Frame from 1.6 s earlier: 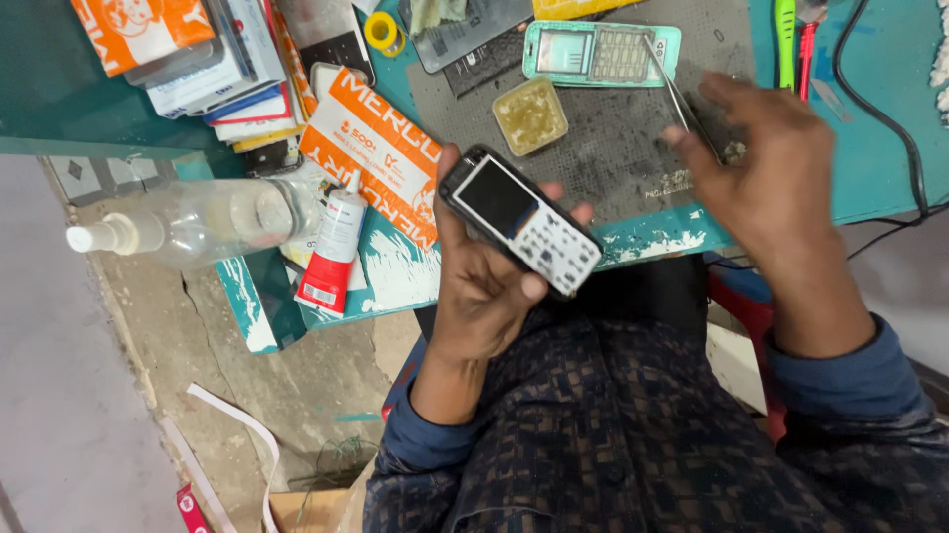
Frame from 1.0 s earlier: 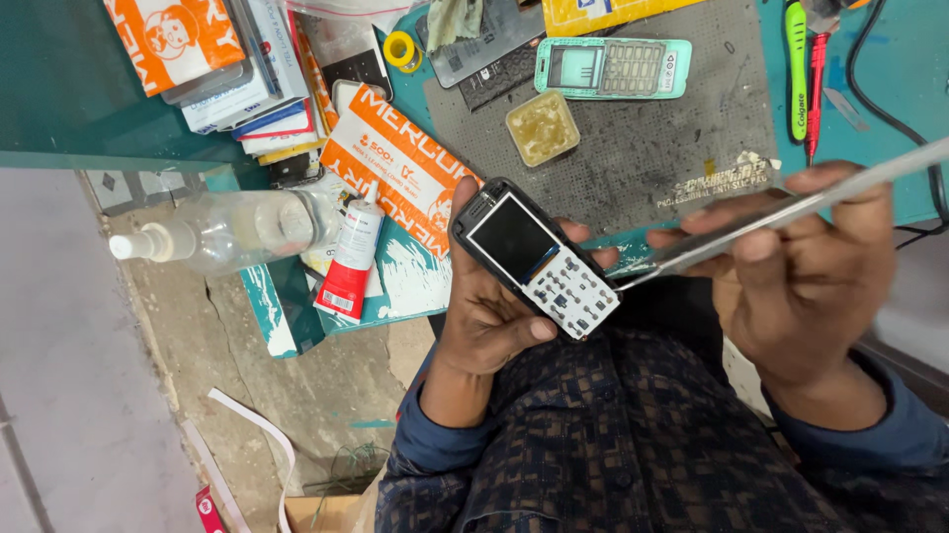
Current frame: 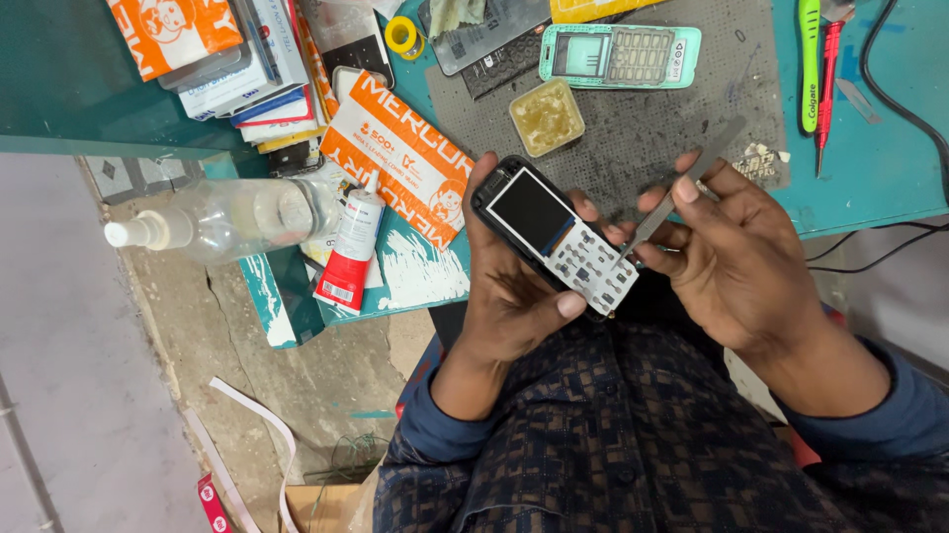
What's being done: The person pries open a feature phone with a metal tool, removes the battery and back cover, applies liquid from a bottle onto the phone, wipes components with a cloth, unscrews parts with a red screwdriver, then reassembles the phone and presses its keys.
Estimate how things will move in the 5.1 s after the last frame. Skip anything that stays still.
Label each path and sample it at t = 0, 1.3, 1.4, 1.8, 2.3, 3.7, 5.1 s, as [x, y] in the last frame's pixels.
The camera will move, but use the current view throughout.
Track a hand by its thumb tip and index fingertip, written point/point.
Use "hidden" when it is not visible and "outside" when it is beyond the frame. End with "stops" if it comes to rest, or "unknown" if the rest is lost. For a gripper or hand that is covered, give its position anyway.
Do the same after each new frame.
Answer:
black feature phone: [555, 237] [573, 233] [570, 234] [568, 243] [566, 236] [517, 265] [513, 292]
metal tweezers: [679, 192] [675, 362] [680, 365] [680, 373] [687, 361] [672, 376] [675, 373]
left hand: [588, 304]/[492, 170] [597, 305]/[519, 154] [594, 309]/[515, 155] [595, 319]/[514, 156] [590, 316]/[509, 156] [576, 334]/[417, 222] [592, 347]/[402, 288]
right hand: [693, 185]/[675, 166] [649, 343]/[629, 321] [663, 349]/[634, 324] [661, 359]/[626, 338] [648, 338]/[623, 334] [622, 344]/[628, 331] [635, 332]/[625, 319]

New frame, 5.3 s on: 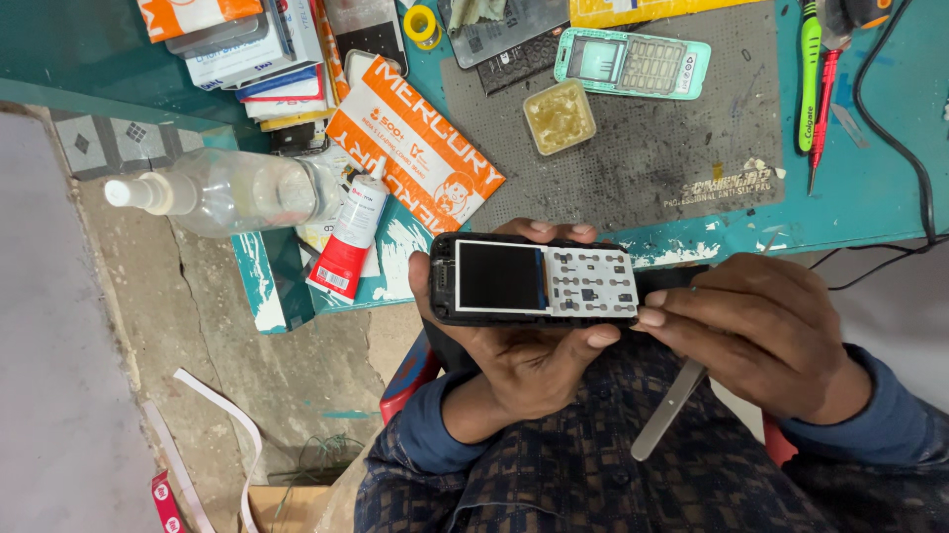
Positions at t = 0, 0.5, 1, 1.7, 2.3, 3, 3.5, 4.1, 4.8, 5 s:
black feature phone: [535, 278] [543, 270] [575, 244] [593, 212] [592, 193] [587, 205] [584, 230] [597, 209] [604, 197] [594, 192]
metal tweezers: [695, 366] [706, 360] [700, 345] [668, 328] [711, 236] [684, 250] [683, 274] [706, 248] [687, 226] [685, 222]
left hand: [613, 336]/[425, 267] [611, 328]/[437, 240] [605, 295]/[503, 178] [601, 281]/[539, 158] [593, 222]/[570, 159] [589, 200]/[522, 138] [568, 184]/[594, 180] [557, 175]/[585, 193] [584, 188]/[595, 178] [603, 191]/[590, 161]
right hand: [650, 335]/[648, 315] [655, 333]/[672, 310] [647, 320]/[641, 294] [623, 286]/[611, 276] [633, 215]/[625, 213] [629, 225]/[621, 219] [630, 240]/[626, 220] [638, 224]/[633, 212] [625, 231]/[627, 202] [623, 233]/[621, 200]

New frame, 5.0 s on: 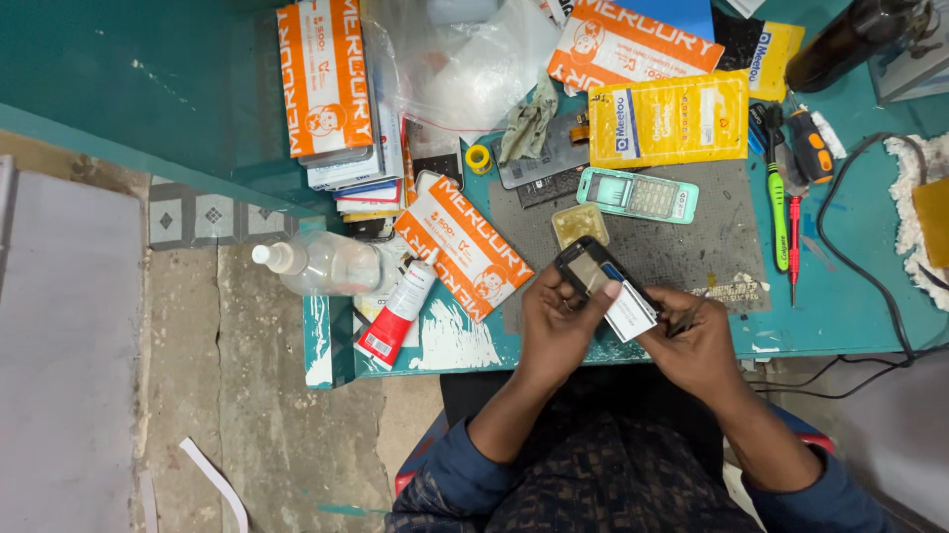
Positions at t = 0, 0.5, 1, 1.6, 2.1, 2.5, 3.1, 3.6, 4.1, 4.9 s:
black feature phone: [607, 287] [595, 299] [605, 299] [578, 318] [574, 316] [574, 318] [584, 320] [585, 320] [469, 331] [640, 270]
metal tweezers: [684, 318] [683, 327] [691, 344] [623, 395] [603, 402] [606, 416] [646, 362] [639, 368] [500, 228] [515, 217]
left hand: [614, 285]/[603, 261] [599, 269]/[593, 277] [582, 277]/[574, 246] [534, 267]/[589, 299] [533, 269]/[589, 304] [539, 278]/[590, 304] [548, 281]/[602, 301] [560, 295]/[603, 311] [413, 307]/[455, 302] [644, 312]/[649, 292]
right hand: [632, 324]/[630, 297] [634, 317]/[623, 309] [637, 308]/[640, 301] [587, 392]/[586, 322] [573, 391]/[571, 331] [574, 385]/[575, 333] [589, 336]/[603, 299] [595, 340]/[608, 306] [497, 248]/[502, 190] [654, 308]/[639, 290]

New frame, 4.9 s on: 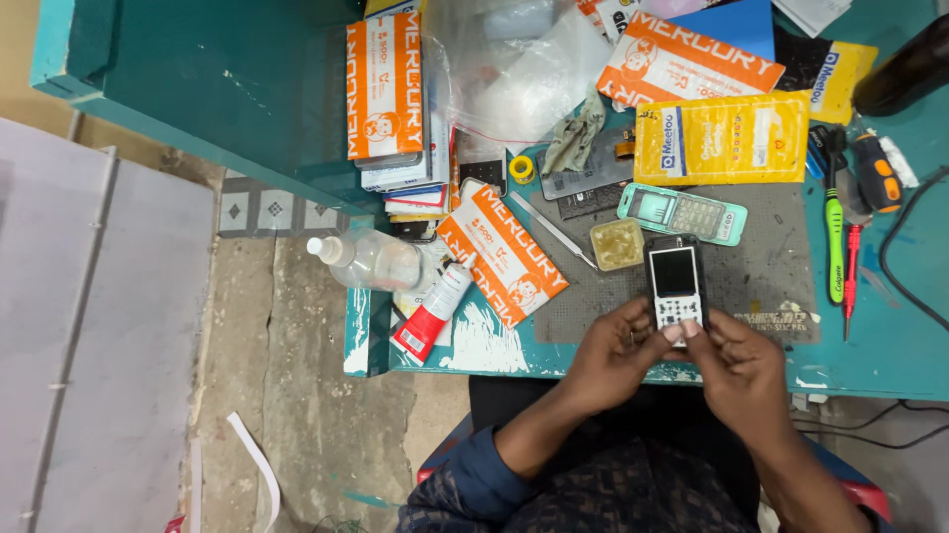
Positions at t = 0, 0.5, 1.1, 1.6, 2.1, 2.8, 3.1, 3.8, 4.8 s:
black feature phone: [676, 289] [666, 292] [632, 314] [638, 316] [639, 325] [616, 334] [626, 337] [616, 341] [594, 344]
left hand: [676, 331]/[683, 312] [664, 325]/[670, 310] [617, 304]/[605, 269] [641, 324]/[611, 275] [624, 314]/[597, 276] [606, 293]/[619, 293] [619, 312]/[623, 296] [566, 294]/[625, 288] [596, 325]/[601, 311]
right hand: [688, 328]/[674, 309] [676, 334]/[663, 308] [656, 368]/[658, 312] [651, 369]/[660, 318] [656, 376]/[661, 323] [645, 385]/[642, 329] [656, 383]/[654, 326] [636, 352]/[634, 353] [696, 264]/[714, 241]

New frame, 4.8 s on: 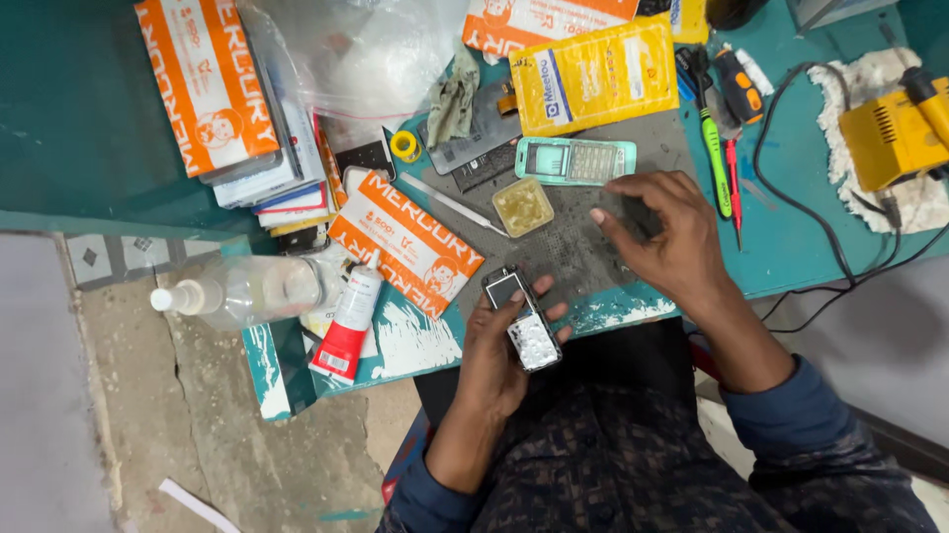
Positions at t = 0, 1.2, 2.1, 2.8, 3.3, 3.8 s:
black feature phone: [522, 318] [448, 364] [439, 386] [436, 386] [468, 371] [556, 325]
clear spray bottle: [252, 292] [484, 297] [325, 230] [252, 287] stops
crumpled grey-green cloth: [452, 98] [452, 98] hidden [429, 128] [456, 94] [637, 262]
left hand: [519, 299]/[521, 282] [452, 367]/[421, 302] [445, 387]/[417, 331] [443, 388]/[418, 331] [476, 371]/[447, 308] [566, 333]/[539, 259]
right hand: [600, 215]/[612, 187] [462, 339]/[367, 309] [294, 301]/[230, 250] [361, 134]/[364, 126] [438, 105]/[448, 101] [630, 258]/[642, 249]

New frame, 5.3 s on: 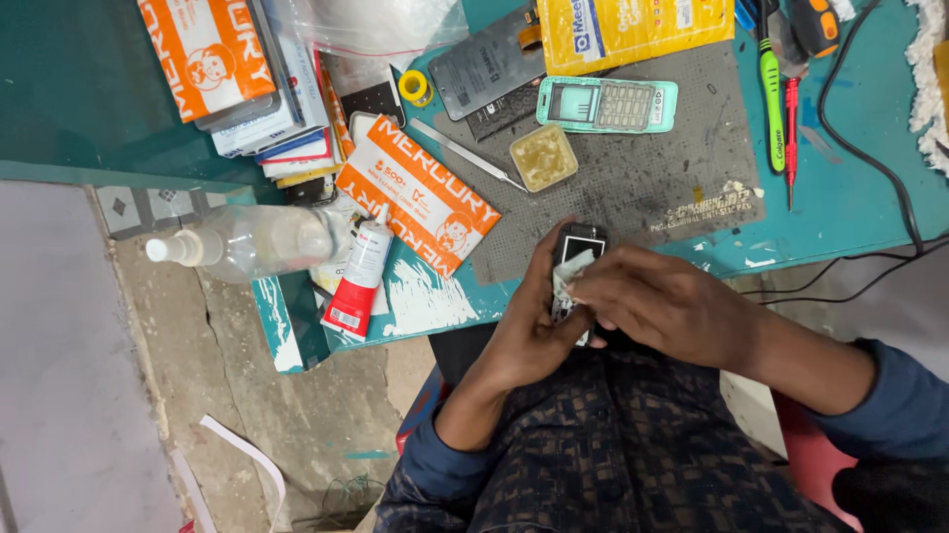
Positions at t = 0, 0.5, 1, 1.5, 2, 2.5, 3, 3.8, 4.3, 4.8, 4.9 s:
black feature phone: [578, 281] [584, 290] [577, 284] [581, 287] [580, 286] [574, 283] [547, 276] [549, 244] [542, 239] stops
crumpled grey-green cloth: [571, 278] [591, 239] [568, 275] [596, 222] [583, 239] [573, 239] [694, 38] outside stops
left hand: [593, 308]/[571, 219] [601, 311]/[576, 222] [596, 306]/[573, 220] [598, 309]/[575, 220] [597, 310]/[572, 222] [593, 301]/[562, 219] [579, 300]/[536, 231] [562, 260]/[538, 207] [552, 258]/[523, 206] stops
right hand: [599, 311]/[581, 284] [621, 303]/[590, 272] [615, 307]/[593, 273] [627, 250]/[615, 218] [625, 314]/[593, 276] [603, 276]/[596, 246] [736, 129]/[764, 82] outside unknown

